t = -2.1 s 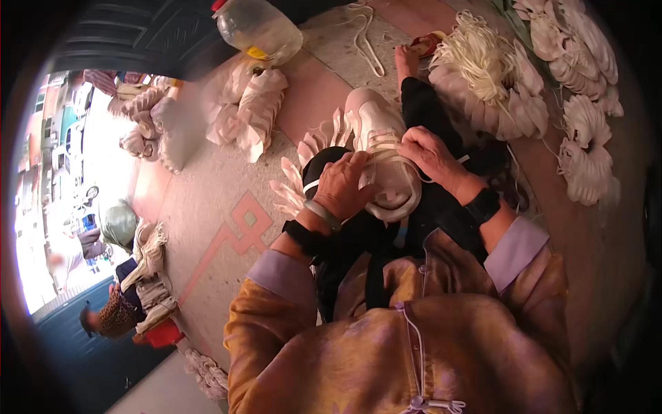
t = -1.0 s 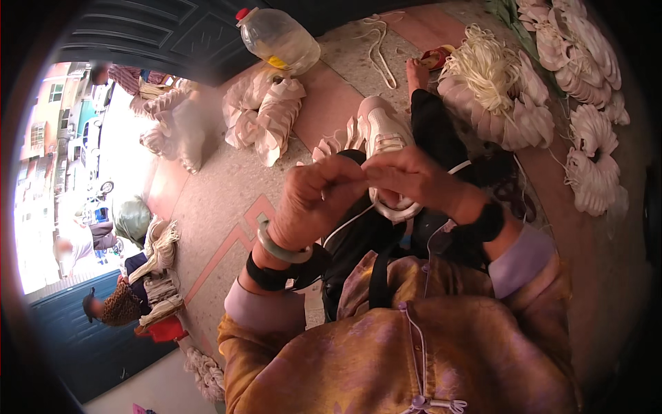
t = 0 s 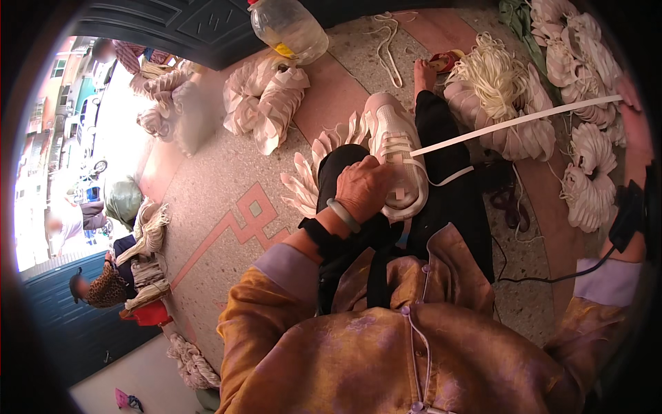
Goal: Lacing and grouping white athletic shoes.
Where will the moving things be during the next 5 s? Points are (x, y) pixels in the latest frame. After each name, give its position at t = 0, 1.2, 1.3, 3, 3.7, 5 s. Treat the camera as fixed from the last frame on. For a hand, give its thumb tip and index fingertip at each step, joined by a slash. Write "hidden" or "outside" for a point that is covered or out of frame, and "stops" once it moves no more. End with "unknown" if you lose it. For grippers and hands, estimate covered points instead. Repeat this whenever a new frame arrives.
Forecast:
white athletic shoe: (396, 155) (392, 147) (393, 148) (402, 144) (410, 151) (398, 169)
flat white shoelace: (416, 153) (403, 148) (403, 148) (421, 153) (410, 150) (409, 148)
left hand: (387, 181)/(390, 172) (378, 176)/(383, 167) (379, 176)/(383, 167) (405, 163)/(404, 158) (398, 138)/(403, 129) (407, 131)/(412, 124)

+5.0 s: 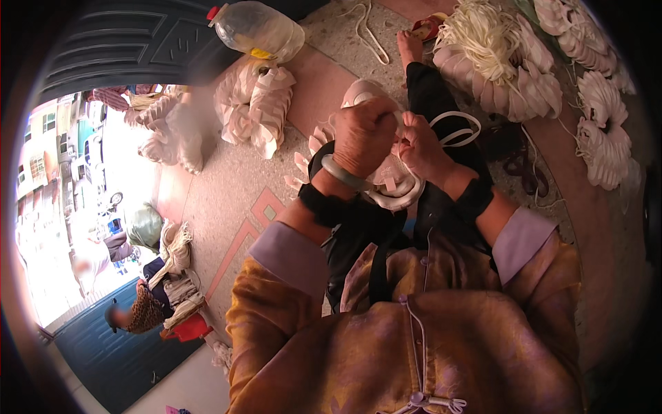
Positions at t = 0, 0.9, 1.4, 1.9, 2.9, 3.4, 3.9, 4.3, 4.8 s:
white athletic shoe: (391, 160) (383, 144) (385, 145) stops
flat white shoelace: (401, 135) (397, 133) (406, 144) (403, 143) (409, 147) (397, 149) (395, 151) (393, 147) (390, 141)
left hand: (392, 118)/(397, 109) (373, 160)/(374, 150) (374, 168)/(385, 154) (382, 161)/(387, 150) (381, 154)/(379, 150) (230, 216)/(228, 214) (346, 179)/(343, 156) (377, 172)/(372, 151) (374, 157)/(369, 144)
right hand: (396, 139)/(395, 137) (395, 140)/(395, 139) (406, 154)/(405, 146) (401, 148)/(400, 140) (402, 155)/(400, 144) (453, 131)/(437, 128) (464, 159)/(453, 151) (426, 170)/(426, 172) (410, 153)/(416, 149)

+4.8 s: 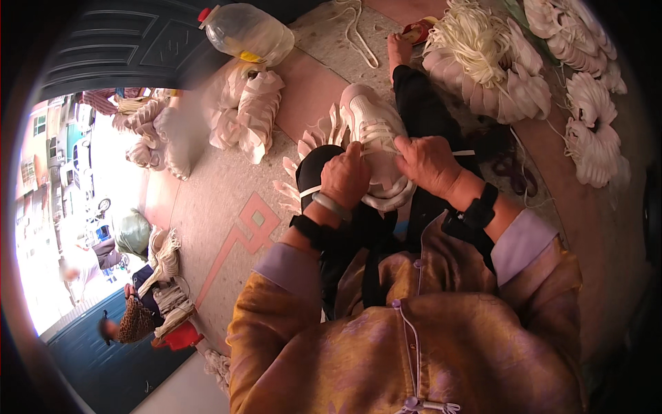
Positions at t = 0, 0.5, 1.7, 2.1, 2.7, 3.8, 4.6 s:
left hand: (364, 161)/(359, 148) (354, 168)/(353, 165) (198, 210)/(204, 213) (355, 171)/(356, 182) (350, 146)/(358, 155) (351, 152)/(353, 161) (353, 157)/(353, 163)
right hand: (400, 156)/(406, 152) (418, 142)/(418, 143) (576, 139)/(574, 136) (411, 148)/(412, 160) (409, 132)/(409, 138) (403, 148)/(411, 147) (407, 149)/(409, 146)

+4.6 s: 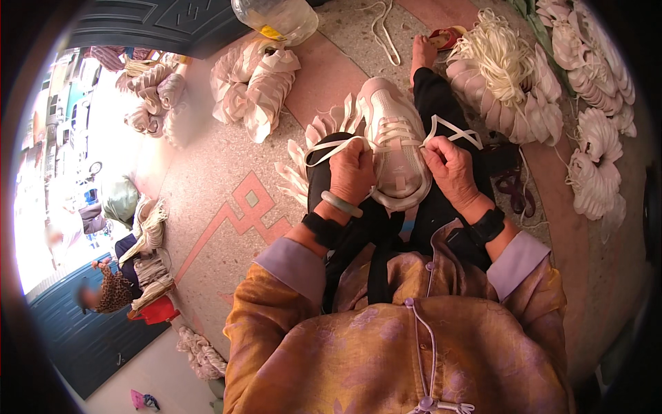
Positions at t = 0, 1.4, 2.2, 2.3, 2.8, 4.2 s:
flat white shoelace: (398, 140) (393, 139) (399, 153) (399, 153) (397, 157) (404, 142)
left hand: (371, 150)/(370, 156) (380, 168)/(380, 157) (363, 142)/(361, 142) (365, 142)/(369, 143) (379, 167)/(383, 156) (393, 161)/(398, 151)
right hand: (427, 152)/(430, 150) (406, 164)/(408, 167) (478, 187)/(479, 170) (458, 180)/(457, 163) (472, 188)/(476, 192) (412, 163)/(420, 152)

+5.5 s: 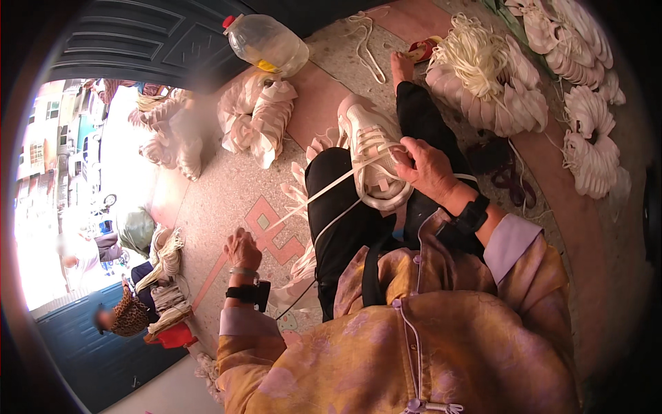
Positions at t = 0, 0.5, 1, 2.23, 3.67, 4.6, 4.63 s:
flat white shoelace: (375, 155) (378, 154) (376, 160) (378, 154) (377, 156) (362, 147) (362, 147)
left hand: (254, 242)/(253, 239) (349, 182)/(344, 171) (333, 207)/(331, 205) (350, 158)/(349, 167) (301, 202)/(302, 202) (419, 269)/(408, 269) (416, 269)/(405, 269)
right hand: (403, 161)/(406, 145) (397, 150)/(405, 147) (395, 164)/(401, 145) (398, 152)/(406, 150) (462, 146)/(465, 145) (383, 161)/(379, 157) (382, 160)/(378, 156)

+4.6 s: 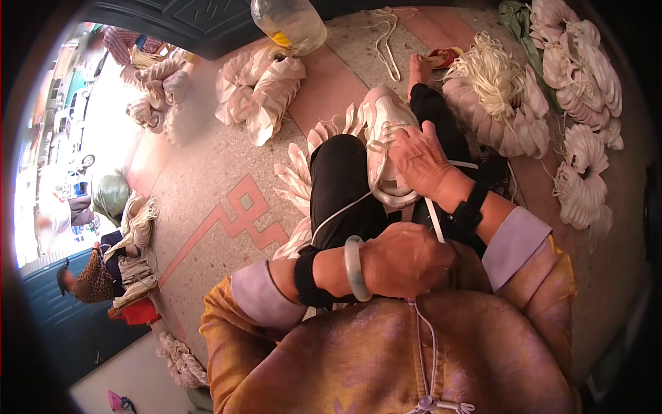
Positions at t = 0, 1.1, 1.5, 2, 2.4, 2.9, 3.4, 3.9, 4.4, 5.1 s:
flat white shoelace: (393, 140) (393, 155) (393, 156) (396, 154) (394, 156) (401, 150) stops
left hand: (440, 271)/(429, 269) (296, 221)/(299, 220) (303, 224)/(306, 223) (259, 183)/(254, 192) (340, 189)/(344, 201) (362, 148)/(370, 158) (367, 161)/(368, 172) (368, 164)/(369, 170) (365, 159)/(366, 162) (366, 163)/(365, 172)
right hand: (402, 156)/(398, 152) (489, 189)/(492, 191) (485, 191)/(485, 194) (513, 167)/(514, 168) (486, 203)/(485, 203) (504, 143)/(499, 146) (431, 153)/(428, 159) (430, 150)/(427, 155) stops

